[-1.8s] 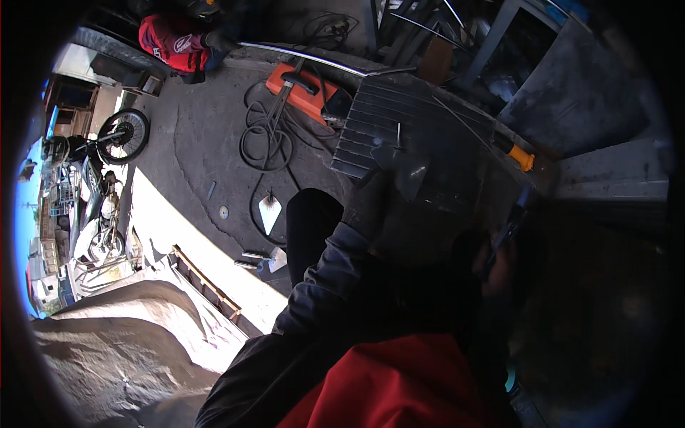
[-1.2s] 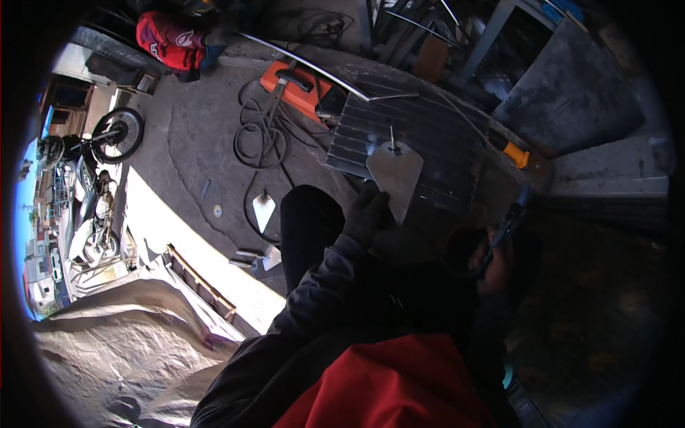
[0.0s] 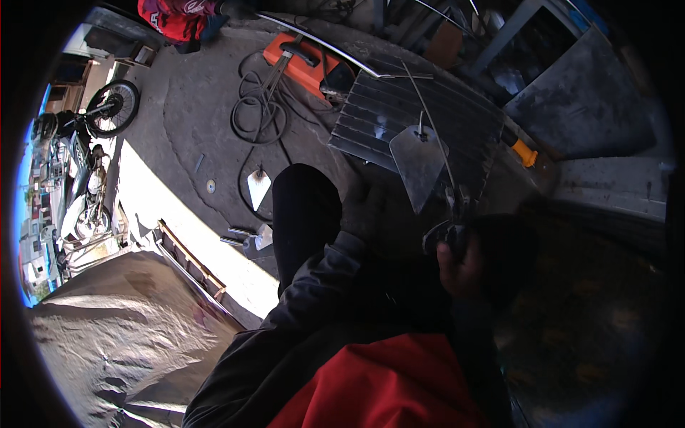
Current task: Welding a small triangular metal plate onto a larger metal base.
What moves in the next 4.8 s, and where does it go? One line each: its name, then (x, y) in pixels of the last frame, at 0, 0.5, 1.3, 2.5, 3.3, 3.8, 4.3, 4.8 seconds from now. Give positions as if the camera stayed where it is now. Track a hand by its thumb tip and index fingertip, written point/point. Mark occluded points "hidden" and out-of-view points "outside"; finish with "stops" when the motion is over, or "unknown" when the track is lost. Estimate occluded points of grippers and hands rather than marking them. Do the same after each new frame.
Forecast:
welding electrode holder with electrode: (457, 223) (439, 218) (438, 218) (438, 218) (510, 218) (527, 230) stops
left hand: (380, 186)/(379, 185) (414, 254)/(431, 235) (413, 249)/(430, 235) (417, 250)/(431, 236) (420, 206)/(422, 199) (413, 198)/(422, 201) (420, 195)/(419, 167) (413, 161)/(427, 171)
right hand: (440, 246)/(451, 230) (425, 242)/(442, 217) (424, 242)/(440, 221) (426, 242)/(439, 223) (490, 230)/(490, 220) (502, 233)/(504, 228) stops

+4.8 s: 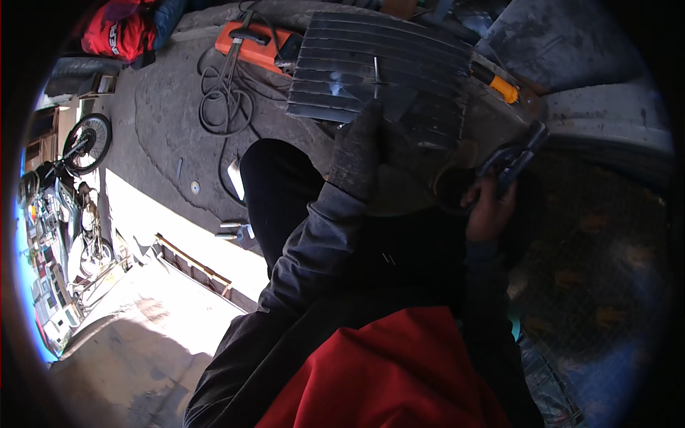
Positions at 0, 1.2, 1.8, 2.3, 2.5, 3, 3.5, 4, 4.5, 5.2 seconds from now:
triangular metal trowel plate: (385, 101) (384, 96) (379, 118) (369, 118) (364, 116) (382, 168) (383, 160) (373, 159) (377, 151) (382, 137)
short bent metal rod: (377, 70) (376, 69) (377, 74) (382, 85) (375, 80) (407, 129) (403, 120) (391, 125) (387, 119) (382, 96)
left hand: (371, 107)/(391, 116) (363, 99)/(383, 105) (365, 132)/(364, 127) (368, 157)/(354, 123) (351, 155)/(347, 124) (358, 194)/(357, 179) (359, 189)/(361, 169) (359, 189)/(358, 170) (358, 176)/(351, 157) (381, 171)/(384, 151)

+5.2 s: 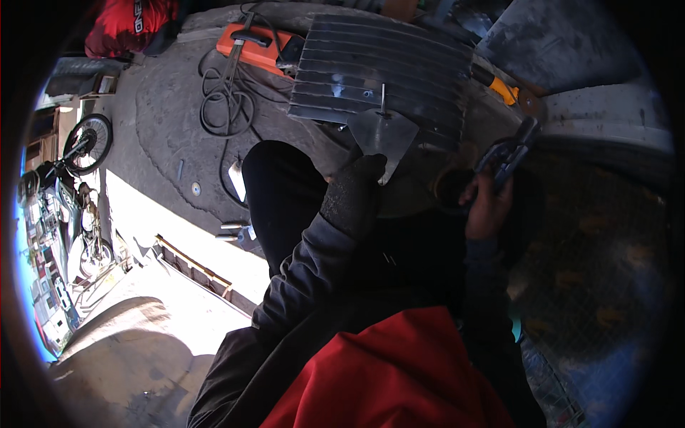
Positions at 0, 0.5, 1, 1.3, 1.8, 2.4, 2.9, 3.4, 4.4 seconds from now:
triangular metal trowel plate: (383, 138) (395, 126) (403, 108) (402, 101) (404, 93) (400, 84) (390, 95) (396, 87) (404, 72)
short bent metal rod: (383, 97) (394, 89) (398, 75) (400, 72) (400, 67) (398, 56) (395, 54) (397, 51) (404, 47)
left hand: (383, 172)/(385, 152) (376, 127)/(412, 120) (385, 104)/(433, 101) (369, 89)/(437, 93) (350, 79)/(429, 83) (371, 79)/(424, 87) (378, 116)/(379, 108) (378, 99)/(396, 97) (387, 80)/(412, 78)

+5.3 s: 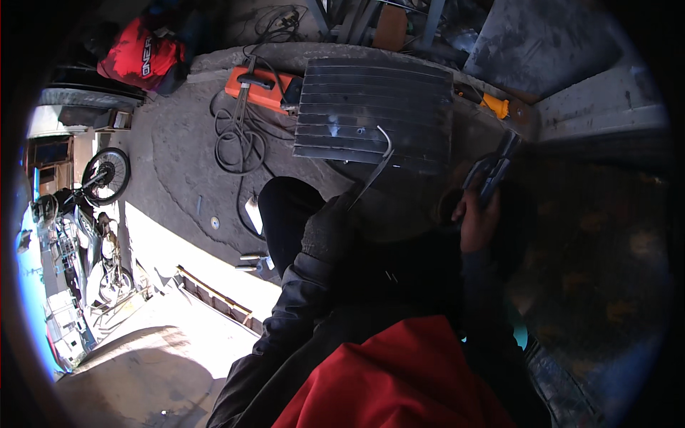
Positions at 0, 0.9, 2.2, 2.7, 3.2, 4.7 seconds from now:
triangular metal trowel plate: (374, 175) (381, 193) (372, 132) (371, 128) (377, 132) (404, 139)
short bent metal rod: (386, 138) (395, 153) hidden hidden hidden hidden
welding electrode holder with electrode: (496, 171) (494, 169) (498, 171) (499, 168) (502, 167) (542, 179)
left hand: (355, 213)/(357, 187) (364, 224)/(362, 217) (371, 180)/(363, 140) (386, 153)/(367, 116) (388, 156)/(379, 128) (409, 232)/(405, 233)
right hand: (475, 179)/(472, 179) (471, 181)/(474, 181) (473, 184)/(478, 180) (475, 184)/(479, 179) (479, 180)/(478, 179) (533, 184)/(525, 179)

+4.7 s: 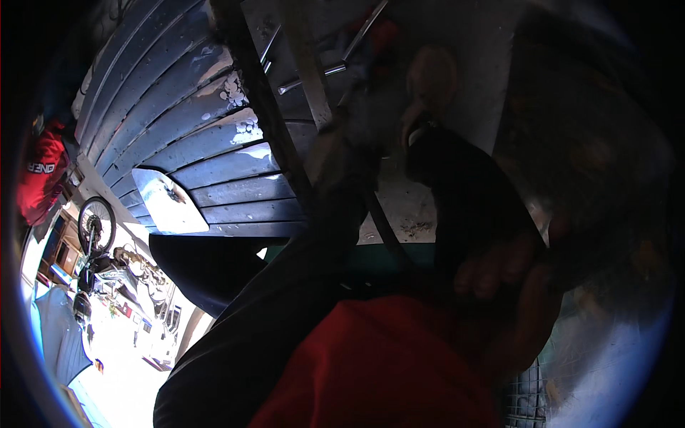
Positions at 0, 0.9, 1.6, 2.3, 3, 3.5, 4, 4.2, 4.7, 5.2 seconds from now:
short bent metal rod: hidden (222, 265) (208, 257) (151, 146) (140, 152) (136, 145) (153, 146) (151, 151) (149, 156) (152, 147)
welding electrode holder with electrode: (589, 255) (558, 284) (525, 287) (407, 329) (405, 327) (396, 325) (413, 335) (428, 332) (425, 314) (423, 315)
left hand: (375, 152)/(372, 152) (207, 272)/(202, 259) (193, 264)/(193, 251) (131, 158)/(130, 149) (119, 161)/(113, 137) (133, 161)/(124, 137) (136, 162)/(129, 141) (135, 164)/(126, 144) (135, 166)/(126, 146) (134, 158)/(125, 136)
right hand: (555, 271)/(552, 205) (490, 287)/(511, 236) (436, 283)/(468, 234) (363, 341)/(378, 306) (363, 339)/(373, 310) (356, 337)/(365, 310) (388, 342)/(387, 314) (420, 332)/(397, 309) (389, 332)/(413, 303) (385, 336)/(412, 306)

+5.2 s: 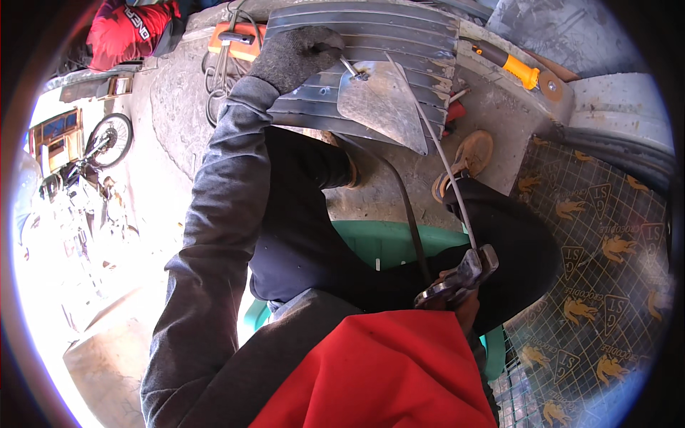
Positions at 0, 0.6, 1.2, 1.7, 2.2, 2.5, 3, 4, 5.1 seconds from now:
welding electrode holder with electrode: (462, 277) (456, 276) (446, 275) (443, 277) (440, 275) (515, 259) (511, 252) (523, 249) (478, 269)
right hand: (426, 295)/(449, 277) (426, 294)/(446, 276) (422, 295)/(443, 275) (422, 296)/(444, 275) (419, 299)/(440, 276) (481, 272)/(478, 271) (481, 262)/(477, 262) (497, 259)/(490, 261) (448, 288)/(457, 277)

